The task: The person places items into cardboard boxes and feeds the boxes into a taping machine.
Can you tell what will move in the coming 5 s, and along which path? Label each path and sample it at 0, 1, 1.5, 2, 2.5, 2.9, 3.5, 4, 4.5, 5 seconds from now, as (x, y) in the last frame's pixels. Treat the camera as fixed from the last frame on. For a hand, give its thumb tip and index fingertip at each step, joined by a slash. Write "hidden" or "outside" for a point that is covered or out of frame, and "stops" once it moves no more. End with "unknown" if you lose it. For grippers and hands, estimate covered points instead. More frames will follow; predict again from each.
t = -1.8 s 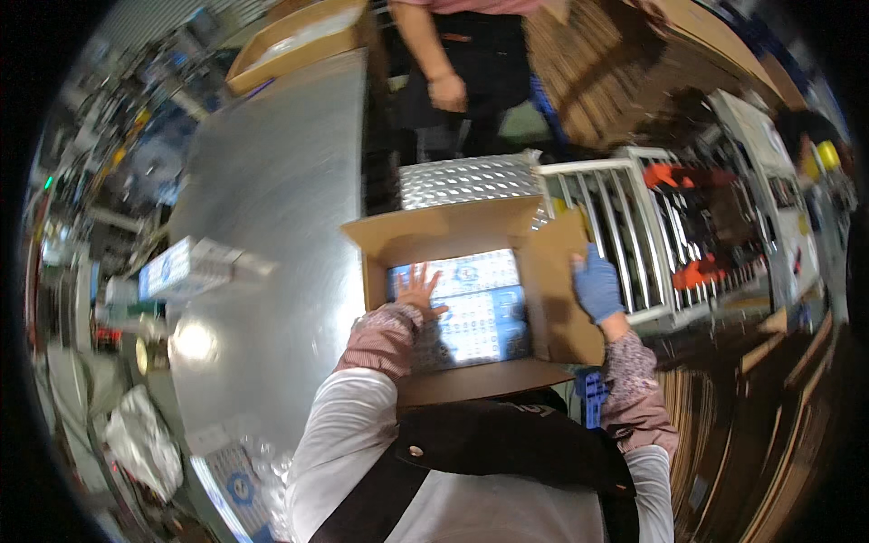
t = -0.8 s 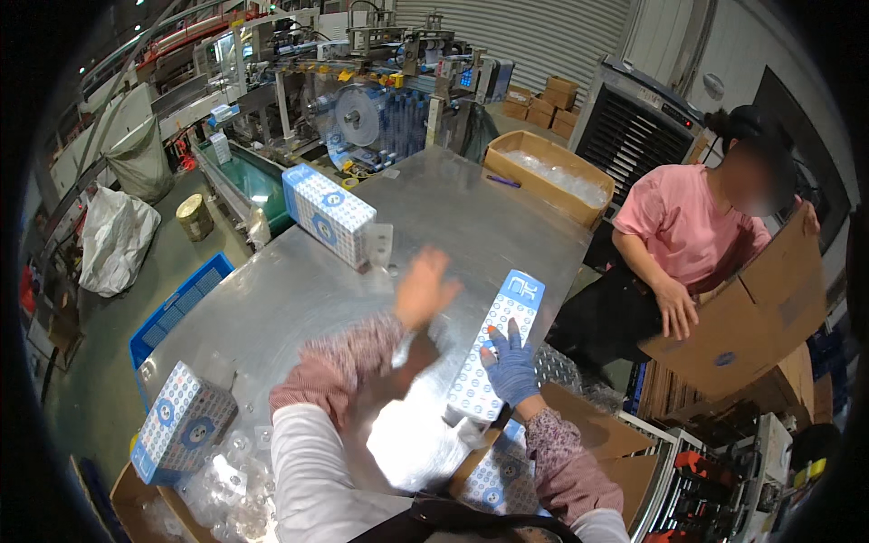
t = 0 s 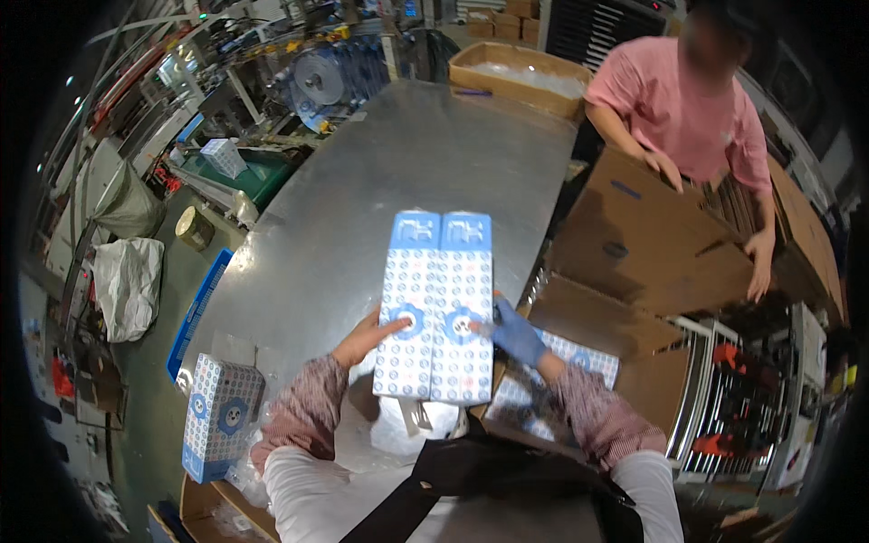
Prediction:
brown cardboard box: (591, 373) (591, 373) (591, 373) (591, 373) (591, 373) (602, 395) (651, 400) (695, 398) (684, 407) (692, 402)
blue and white tissue pack: (464, 307) (525, 428) (537, 427) (520, 421) (510, 413) (513, 417) (513, 417) (513, 417) hidden hidden
blue and white tissue pack: (409, 304) (558, 392) (559, 391) (544, 383) (537, 377) (536, 380) (536, 380) (536, 380) hidden hidden
blue and white tissue pack: (224, 157) (224, 157) (342, 205) (426, 292) (578, 341) (585, 344) (585, 344) (585, 344) hidden hidden
left hand: (410, 325)/(405, 307) (568, 379)/(555, 367) (393, 239)/(375, 217) (422, 304)/(399, 235) (595, 370)/(615, 351) (531, 373)/(537, 343) (522, 356)/(512, 359) (624, 452)/(635, 410) (599, 377)/(583, 346) (601, 380)/(593, 358)
right hand: (472, 326)/(489, 296) (584, 399)/(594, 371) (585, 394)/(593, 372) (579, 390)/(588, 368) (569, 396)/(559, 386) (663, 418)/(670, 413) (701, 418)/(703, 417) (654, 407)/(661, 382) (663, 410)/(667, 402) (682, 386)/(681, 388)

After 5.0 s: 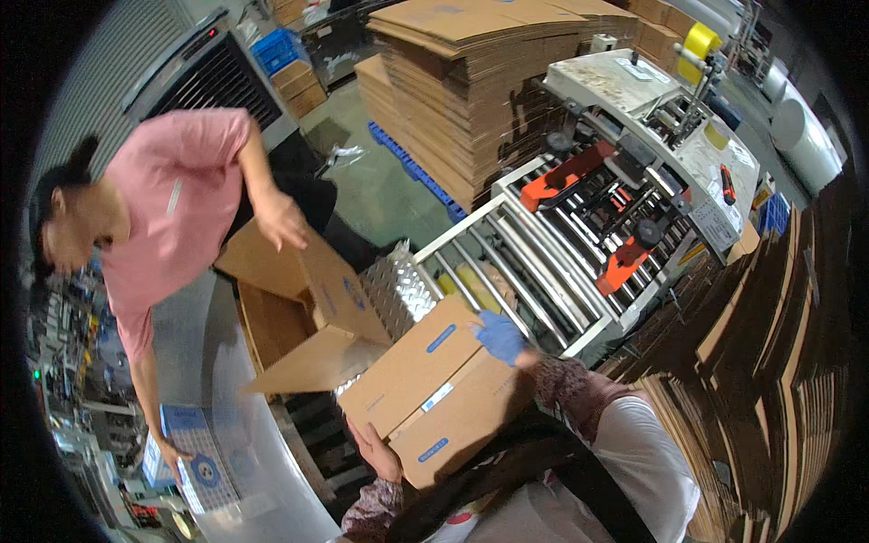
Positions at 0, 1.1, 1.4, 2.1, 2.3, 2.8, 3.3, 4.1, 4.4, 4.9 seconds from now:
brown cardboard box: (434, 391) (699, 180) (682, 325) (682, 325) (682, 325) hidden hidden hidden hidden hidden
brown cardboard box: hidden hidden hidden hidden hidden hidden hidden hidden (763, 490) (420, 351)
left hand: (370, 427)/(353, 413) (530, 347)/(526, 340) (464, 454)/(462, 445) (328, 438)/(322, 400) (235, 386)/(227, 343) (143, 234)/(144, 209) (271, 411)/(269, 390) (441, 474)/(441, 472) (420, 463)/(422, 457) (324, 489)/(266, 489)
right hand: (470, 326)/(478, 321) (568, 227)/(567, 208) (534, 408)/(532, 407) (557, 505)/(551, 498) (564, 506)/(557, 499) (566, 503)/(556, 497) (523, 496)/(513, 493) unknown

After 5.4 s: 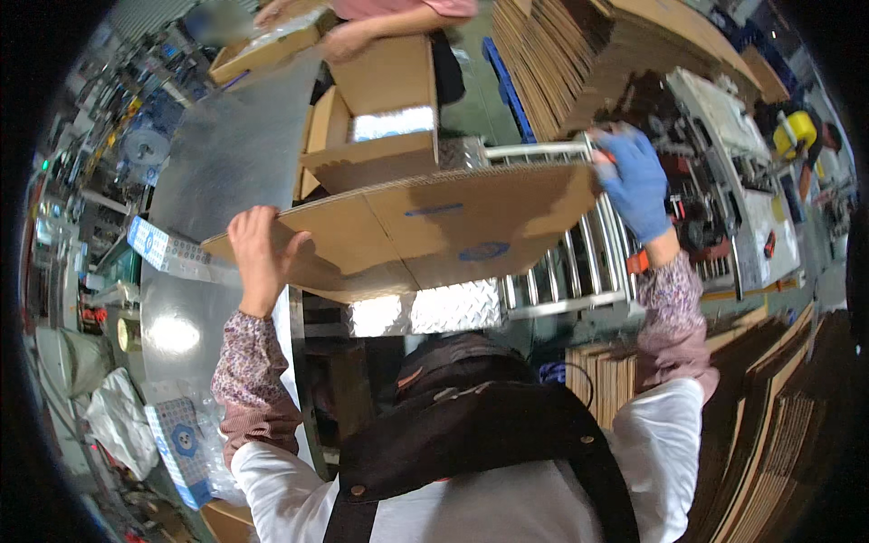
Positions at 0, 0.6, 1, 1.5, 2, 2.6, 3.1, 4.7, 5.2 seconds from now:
brown cardboard box: (421, 231) (414, 221) (402, 220) (393, 220) (403, 218) (391, 263) (407, 239) (408, 252) (459, 270)
left hand: (302, 235)/(277, 211) (373, 367)/(366, 350) (339, 286)/(328, 271) (343, 283)/(336, 274) (359, 390)/(359, 383) (270, 199)/(224, 201) (261, 277)/(220, 238) (457, 274)/(462, 273) (364, 279)/(350, 227)
right hand: (587, 157)/(589, 135) (509, 172)/(515, 148) (504, 155)/(513, 131) (513, 166)/(521, 139) (514, 175)/(530, 157) (542, 268)/(538, 254) (552, 204)/(533, 160) (552, 253)/(543, 261) (550, 244)/(553, 227)

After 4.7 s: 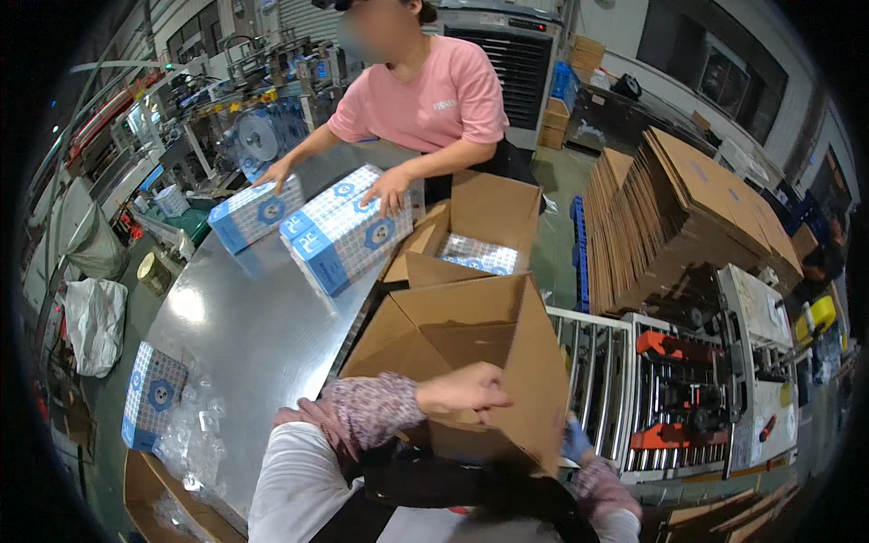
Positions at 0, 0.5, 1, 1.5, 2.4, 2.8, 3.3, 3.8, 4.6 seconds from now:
brown cardboard box: (462, 367) (500, 397) (508, 409) (491, 405) (458, 356) stops
blue and white tissue pack: (171, 202) (171, 202) (171, 202) (171, 202) (216, 204) (213, 207) (260, 231) (346, 227) (417, 404)
blue and white tissue pack: hidden hidden hidden (185, 193) (185, 193) (222, 209) (264, 259) (325, 220) (431, 379)
left hand: (513, 402)/(513, 403) (425, 371)/(437, 326) (423, 363)/(414, 351) (424, 371)/(429, 346) (303, 251)/(285, 225) (274, 200)/(259, 193) (287, 308)/(283, 283) (308, 307)/(328, 259) (403, 382)/(402, 374)
right hand: (578, 415)/(566, 419) (582, 406)/(589, 393) (603, 419)/(609, 407) (600, 423)/(607, 410) (412, 275)/(423, 251) (311, 274)/(314, 255) (325, 305)/(339, 274) (370, 340)/(408, 301) (464, 414)/(460, 387)

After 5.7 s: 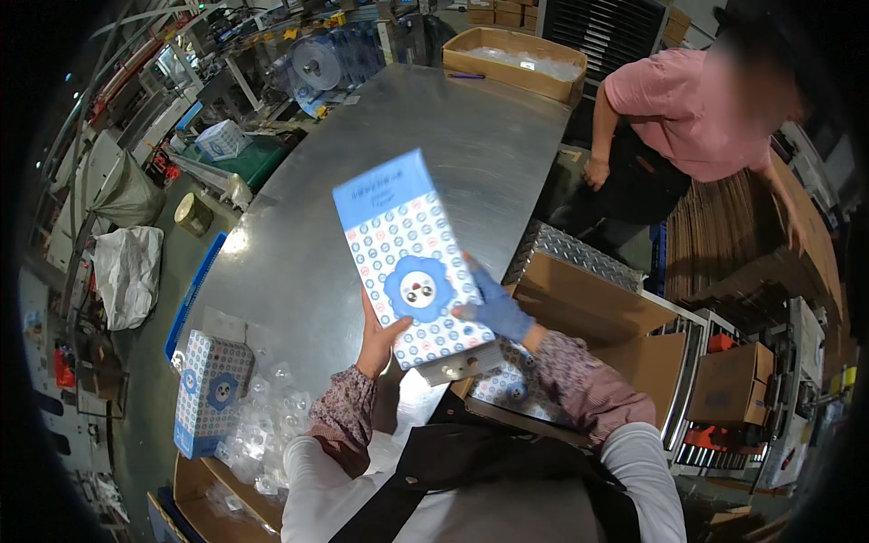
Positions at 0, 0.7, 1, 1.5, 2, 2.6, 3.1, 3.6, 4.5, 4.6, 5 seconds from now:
blue and white tissue pack: (411, 265) (578, 337) (559, 344) (568, 343) stops
blue and white tissue pack: (221, 140) (221, 140) (221, 140) (221, 140) (221, 140) (221, 140) (390, 212) (473, 242) (465, 269) (464, 269) (658, 339)
blue and white tissue pack: hidden hidden hidden hidden (305, 154) (305, 154) (305, 154) (305, 154) (406, 277) (407, 273) (576, 267)
small clear plastic hooks: hidden hidden (277, 373) (277, 372) (249, 343) (555, 313) hidden hidden hidden hidden hidden
left hand: (410, 321)/(376, 280) (521, 379)/(528, 358) (498, 357)/(502, 338) (272, 376)/(265, 367) (249, 342)/(240, 328) (532, 301)/(538, 317) (422, 242)/(439, 187) (411, 185)/(401, 156) (394, 316)/(386, 281) (395, 306)/(392, 284) (511, 347)/(535, 275)
right hand: (454, 314)/(461, 257) (581, 353)/(565, 330) (562, 372)/(567, 340) (570, 370)/(571, 340) (551, 350)/(550, 335) (598, 332)/(591, 332) (635, 368)/(639, 356) (464, 288)/(467, 256) (467, 305)/(494, 263) (466, 300)/(486, 265) (562, 400)/(561, 367)

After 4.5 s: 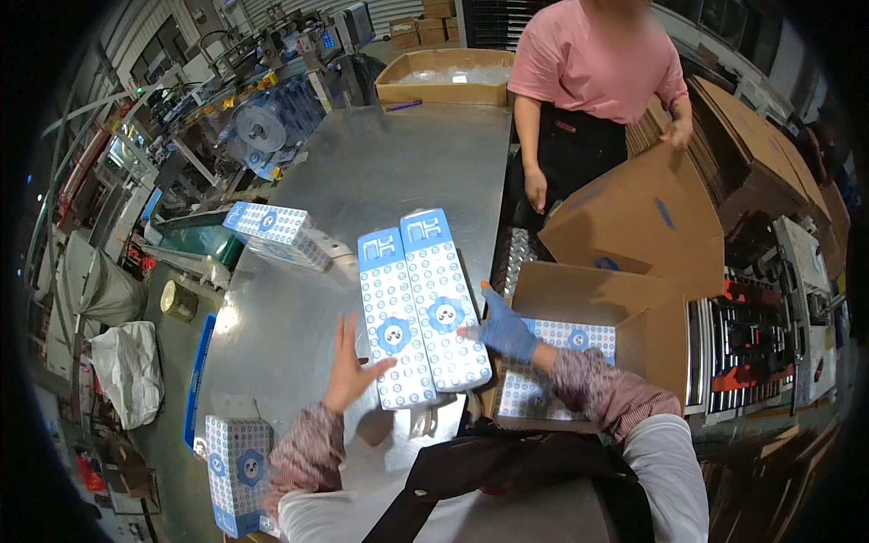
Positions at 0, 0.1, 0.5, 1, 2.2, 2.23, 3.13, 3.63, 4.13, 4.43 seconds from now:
brown cardboard box: (591, 346) (591, 346) (591, 346) (591, 346) (591, 346) (591, 346) (598, 365) (649, 362) (637, 357) (630, 367)
blue and white tissue pack: (444, 299) (446, 299) (652, 313) (571, 407) (558, 408) (559, 408) (572, 410) (572, 410) hidden hidden
blue and white tissue pack: (394, 319) (393, 315) (548, 268) (577, 366) (568, 364) (567, 364) (640, 359) (640, 359) (640, 359) hidden
blue and white tissue pack: (277, 233) (277, 233) (277, 233) (277, 233) (523, 258) (574, 261) (633, 325) (633, 325) (633, 325) hidden
left hand: (392, 359)/(376, 327) (391, 349)/(383, 329) (505, 360)/(511, 286) (544, 365)/(539, 338) (499, 330)/(492, 251) (529, 342)/(543, 267) (537, 359)/(532, 326) (569, 364)/(546, 330) (599, 375)/(597, 323) (594, 335)/(574, 309)
right hand: (457, 330)/(473, 284) (455, 326)/(467, 287) (571, 394)/(562, 364) (579, 375)/(580, 344) (574, 367)/(577, 340) (573, 367)/(575, 340) (673, 367)/(680, 364) (712, 368)/(715, 378) (684, 293)/(685, 291) (662, 373)/(664, 364)

